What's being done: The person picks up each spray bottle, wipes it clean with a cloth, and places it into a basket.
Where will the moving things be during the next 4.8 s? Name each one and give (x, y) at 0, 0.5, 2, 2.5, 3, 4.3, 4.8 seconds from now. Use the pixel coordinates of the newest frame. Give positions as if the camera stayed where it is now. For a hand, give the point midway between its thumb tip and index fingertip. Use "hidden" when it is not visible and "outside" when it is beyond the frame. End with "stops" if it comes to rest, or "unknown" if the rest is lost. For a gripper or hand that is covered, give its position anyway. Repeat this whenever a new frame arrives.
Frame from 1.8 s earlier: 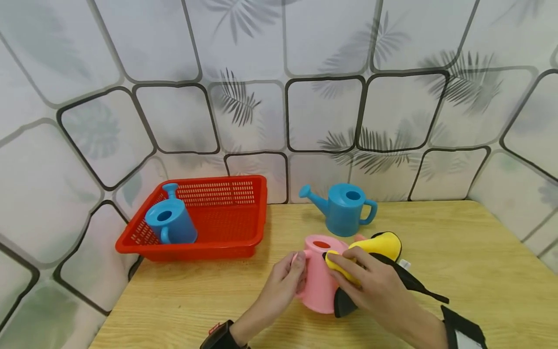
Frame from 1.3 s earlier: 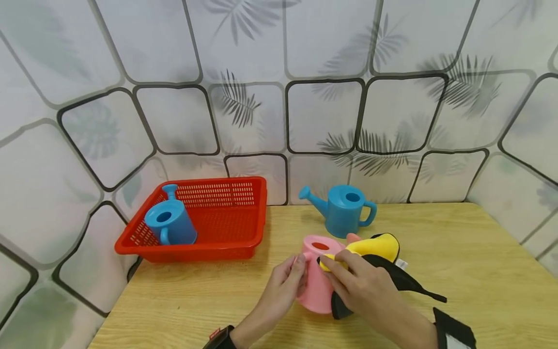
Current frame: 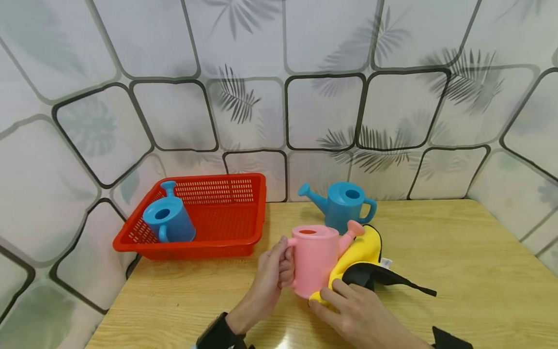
pink watering can: (315, 260) (317, 266) (316, 277) (308, 262) (309, 261) (310, 276) (314, 281)
yellow and black cloth: (362, 261) (365, 263) (374, 260) (368, 260) (366, 263) (371, 265) (356, 275)
left hand: (288, 248) (288, 255) (287, 262) (276, 254) (273, 252) (278, 264) (280, 267)
right hand: (313, 317) (315, 304) (325, 269) (320, 286) (320, 301) (322, 289) (327, 279)

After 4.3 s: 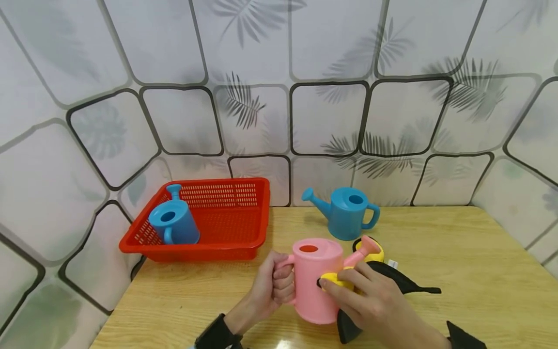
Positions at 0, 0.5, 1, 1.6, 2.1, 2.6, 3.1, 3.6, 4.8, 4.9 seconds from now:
yellow and black cloth: (375, 269) (360, 278) (356, 286) (356, 287) (370, 269) (368, 275) (368, 275) (370, 273) (362, 285) (362, 285)
right hand: (326, 292) (331, 282) (335, 275) (335, 279) (330, 291) (328, 320) (331, 326) (334, 317) (347, 280) (349, 277)

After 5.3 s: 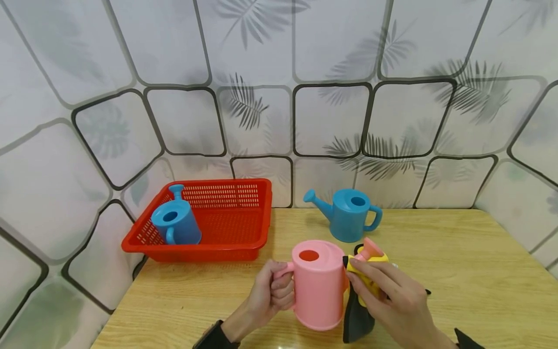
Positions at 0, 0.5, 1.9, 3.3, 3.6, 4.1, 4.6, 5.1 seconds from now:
pink watering can: (318, 284) (315, 280) (313, 276) (321, 291) (322, 290) (321, 287) (318, 278) (307, 254)
yellow and black cloth: (363, 288) (367, 277) (368, 272) (372, 289) (370, 290) (368, 292) (367, 286) (359, 277)
left hand: (280, 275) (275, 271) (271, 269) (281, 278) (281, 279) (288, 285) (285, 274) (274, 257)
right hand: (350, 275) (343, 283) (345, 291) (371, 262) (366, 266) (354, 275) (348, 279) (348, 279)

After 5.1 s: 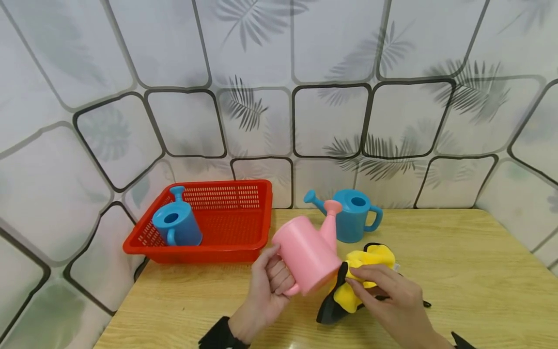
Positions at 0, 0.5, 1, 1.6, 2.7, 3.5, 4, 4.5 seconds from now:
yellow and black cloth: (359, 277) (361, 274) (356, 276) (359, 280) (353, 279) (352, 286) (352, 283) (353, 279)
right hand: (348, 279) (339, 285) (322, 296) (312, 308) (333, 291) (345, 284) (341, 292) (330, 299)

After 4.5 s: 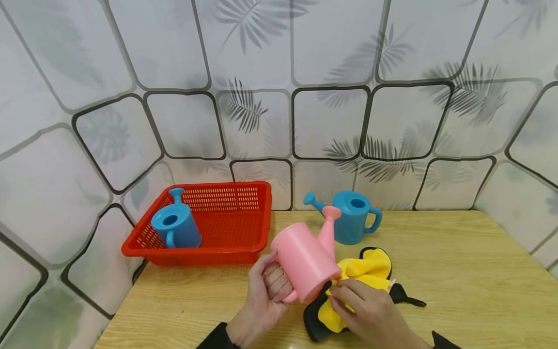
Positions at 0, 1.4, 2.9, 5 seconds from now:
yellow and black cloth: (353, 281) (361, 289) (360, 279) (415, 227)
right hand: (330, 301) (307, 323) (341, 294) (422, 203)

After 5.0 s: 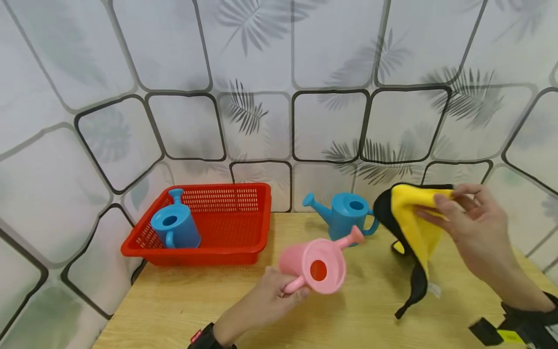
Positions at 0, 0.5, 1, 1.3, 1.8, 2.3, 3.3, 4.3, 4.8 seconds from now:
pink watering can: (314, 265) (310, 271) (313, 270) (317, 271) (325, 287) (324, 287) (323, 279) (328, 301) (330, 291)
yellow and black cloth: (413, 228) (370, 258) (369, 263) (365, 261) (358, 275) (357, 278) (371, 266) (363, 278) (385, 253)
left hand: (301, 295) (306, 291) (308, 289) (302, 283) (306, 294) (305, 294) (299, 291) (301, 313) (307, 316)
right hand: (420, 205) (326, 261) (325, 276) (334, 300) (335, 268) (341, 265) (347, 297) (351, 263) (383, 204)

